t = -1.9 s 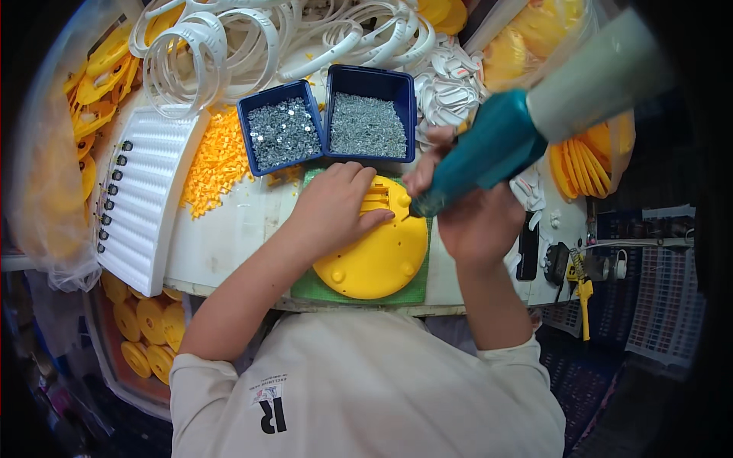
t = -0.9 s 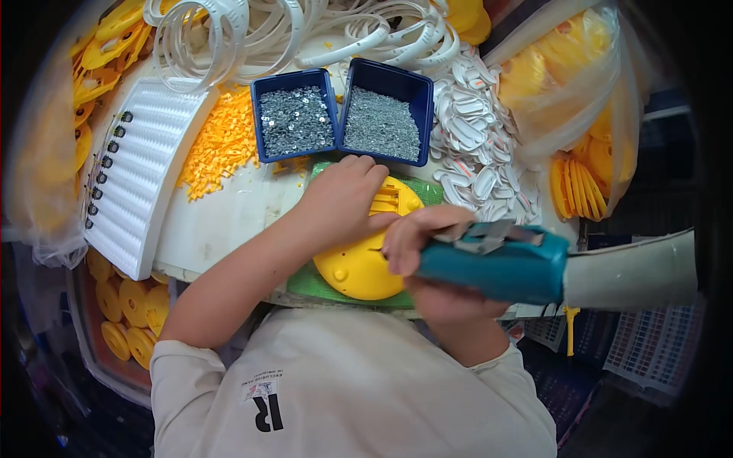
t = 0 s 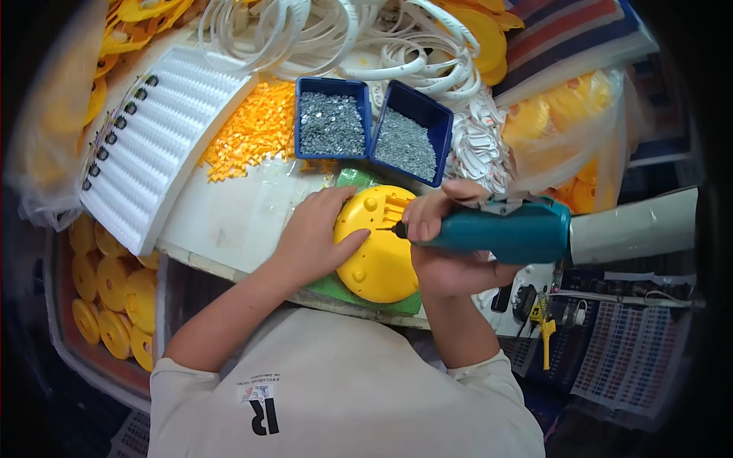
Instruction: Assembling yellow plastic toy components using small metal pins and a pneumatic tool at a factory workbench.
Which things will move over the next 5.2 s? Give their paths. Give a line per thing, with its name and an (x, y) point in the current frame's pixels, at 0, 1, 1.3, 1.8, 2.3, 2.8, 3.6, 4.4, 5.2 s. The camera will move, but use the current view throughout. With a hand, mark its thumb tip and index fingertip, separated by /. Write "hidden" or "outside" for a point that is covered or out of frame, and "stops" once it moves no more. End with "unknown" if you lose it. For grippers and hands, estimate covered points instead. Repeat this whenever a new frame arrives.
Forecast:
teal pneumatic screwdriver: (495, 229) (487, 177) (458, 161) (517, 187) (495, 193) (540, 242) (520, 266) (499, 325) (489, 317)
left hand: (366, 229)/(359, 186) (377, 229)/(374, 180) (387, 212)/(384, 174) (385, 214)/(387, 184) (423, 232)/(409, 206) (421, 241)/(425, 210) (422, 273)/(431, 246) (389, 293)/(407, 263) (342, 297)/(372, 254)
right hand: (534, 253)/(449, 178) (532, 215)/(445, 139) (502, 178)/(415, 138) (541, 203)/(464, 139) (519, 209)/(456, 168) (547, 263)/(501, 200) (524, 286)/(490, 223) (497, 340)/(465, 274) (499, 325)/(436, 273)

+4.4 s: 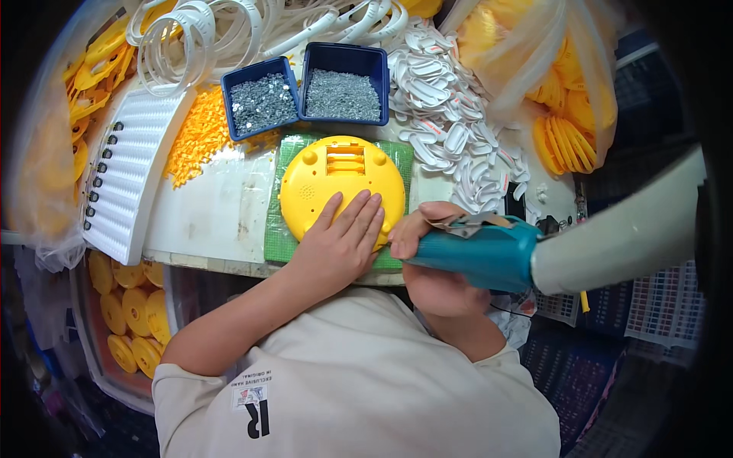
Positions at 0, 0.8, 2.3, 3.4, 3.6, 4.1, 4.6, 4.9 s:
teal pneumatic screwdriver: (475, 252) (412, 227) (433, 27) stops
assembled round yellow toy: (341, 195) (342, 196) (351, 154) (112, 286) (133, 310) (133, 315) (114, 319) (89, 315)
left hand: (370, 251)/(379, 214) (317, 264)/(333, 211) (325, 194)/(325, 143) (110, 329)/(108, 298) (135, 343)/(140, 336) (144, 319)/(132, 321) (126, 296)/(118, 295) (82, 202)/(78, 197)
right hand: (485, 274)/(421, 200) (455, 244)/(358, 197) (381, 180)/(383, 137) (370, 184)/(354, 177) (321, 208)/(305, 206) (297, 235)/(285, 232) (286, 239)/(279, 236) (285, 241)/(278, 236)

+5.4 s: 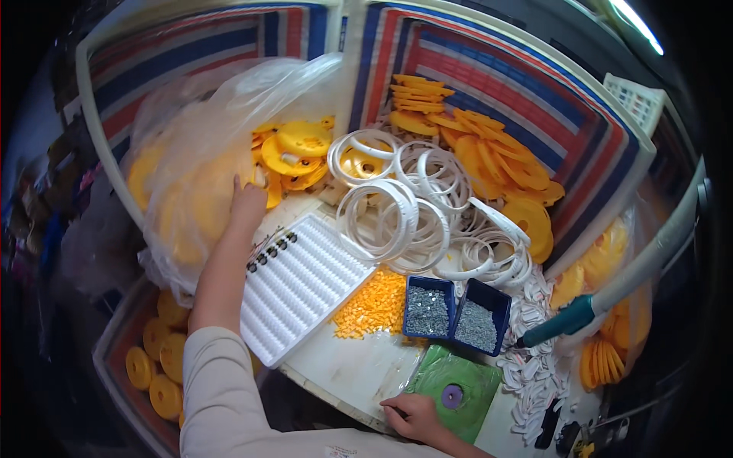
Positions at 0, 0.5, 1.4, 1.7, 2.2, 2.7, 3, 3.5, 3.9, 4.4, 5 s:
yellow toy base with wiring: hidden (261, 184) (432, 382) (454, 415) (456, 404) (444, 397) stops
left hand: (257, 207)/(258, 206) (251, 206)/(251, 201) (406, 426)/(422, 423) (400, 402)/(421, 380) (405, 406)/(418, 395) (394, 405)/(409, 393) (398, 392)/(402, 384) (400, 396)/(399, 402) (408, 395)/(405, 399) (404, 388)/(403, 388) (407, 393)/(408, 381)
right hand: (386, 409)/(384, 405) (383, 410)/(381, 405) (462, 397)/(451, 385) (489, 396)/(483, 393) (487, 378)/(483, 375) (481, 383)/(483, 376) (458, 397)/(465, 384) (415, 404)/(421, 388) (416, 405)/(417, 385) (418, 404)/(420, 389) (421, 401)/(421, 385)

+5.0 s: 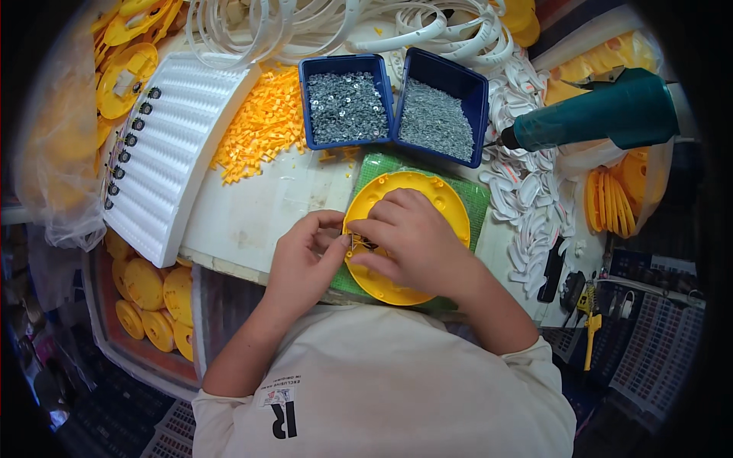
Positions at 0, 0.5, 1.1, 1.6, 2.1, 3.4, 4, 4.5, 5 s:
yellow cover disc with center hole: outside outside outside outside outside outside outside (351, 73) (315, 181)
left hand: (345, 240)/(344, 221) (341, 245)/(369, 235) (341, 235)/(371, 226) (343, 246)/(368, 216) (352, 257)/(368, 211) (370, 263)/(378, 217) (365, 266)/(373, 219) (253, 50)/(302, 40) (245, 179)/(272, 150)
right hand: (367, 252)/(359, 228) (395, 209)/(384, 184) (425, 253)/(414, 225) (486, 196)/(490, 187) (489, 194)/(494, 194) (536, 98)/(537, 82) outside (443, 97)/(433, 89) (473, 6)/outside

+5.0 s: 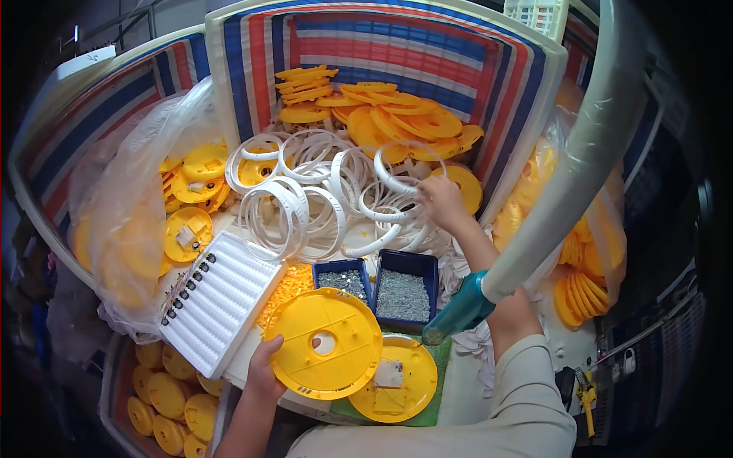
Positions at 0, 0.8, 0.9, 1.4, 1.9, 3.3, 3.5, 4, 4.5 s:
yellow toy base with wiring: (395, 379) (395, 379) (395, 379) (395, 379) (395, 379) (395, 379) (395, 379) (363, 393) (361, 392)
yellow cover disc with center hole: (323, 342) (406, 363) (383, 365) (337, 375) (353, 382) (384, 365) (437, 365) (403, 377) (398, 378)
white plastic ring: (409, 167) (449, 371) (409, 370) (367, 382) (371, 382) (362, 371) (409, 368) hidden hidden
left hand: (278, 336)/(295, 320) (372, 369)/(370, 333) (349, 365)/(349, 332) (261, 357)/(302, 345) (271, 358)/(318, 343) (322, 355)/(340, 348) (349, 359)/(352, 348) (357, 373)/(357, 357) (350, 372)/(357, 355)
right hand: (422, 199)/(424, 192) (488, 393)/(473, 390) (482, 375)/(473, 360) (413, 343)/(412, 333) (405, 352)/(404, 337) (436, 344)/(409, 339) (431, 380)/(410, 375) (412, 387)/(417, 366) (405, 390)/(407, 365)

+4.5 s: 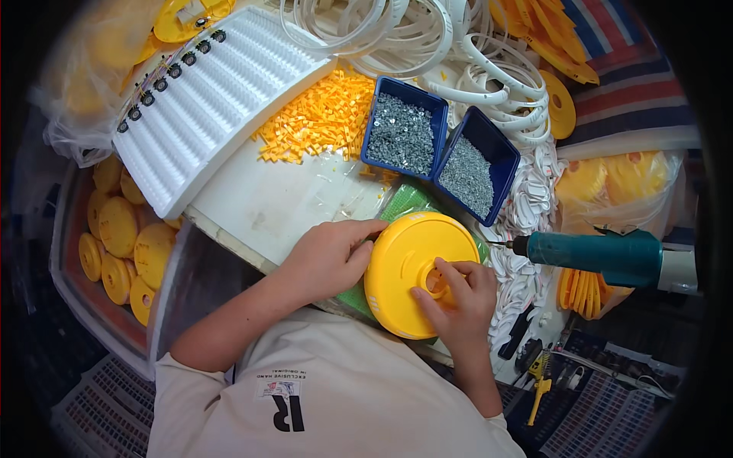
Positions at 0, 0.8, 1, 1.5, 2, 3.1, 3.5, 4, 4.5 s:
yellow toy base with wiring: (373, 278) (432, 272) (432, 285) (466, 279) (426, 266) (435, 271) stops
yellow cover disc with center hole: (424, 276) (438, 288) (426, 306) hidden hidden hidden hidden hidden hidden
left hand: (368, 245)/(384, 224) (417, 277)/(410, 238) (391, 299)/(397, 257) (394, 300)/(447, 259) (361, 286)/(383, 282) (461, 178)/(459, 170) (423, 208)/(425, 199) (384, 263)/(390, 255) (385, 273)/(403, 266)
right hand: (422, 293)/(440, 265) (450, 291)/(475, 265) (491, 292)/(466, 265) (459, 332)/(483, 297) (470, 254)/(476, 245) (451, 283)/(457, 279) (459, 274)/(465, 269) (465, 174)/(471, 172) (492, 201)/(492, 192)

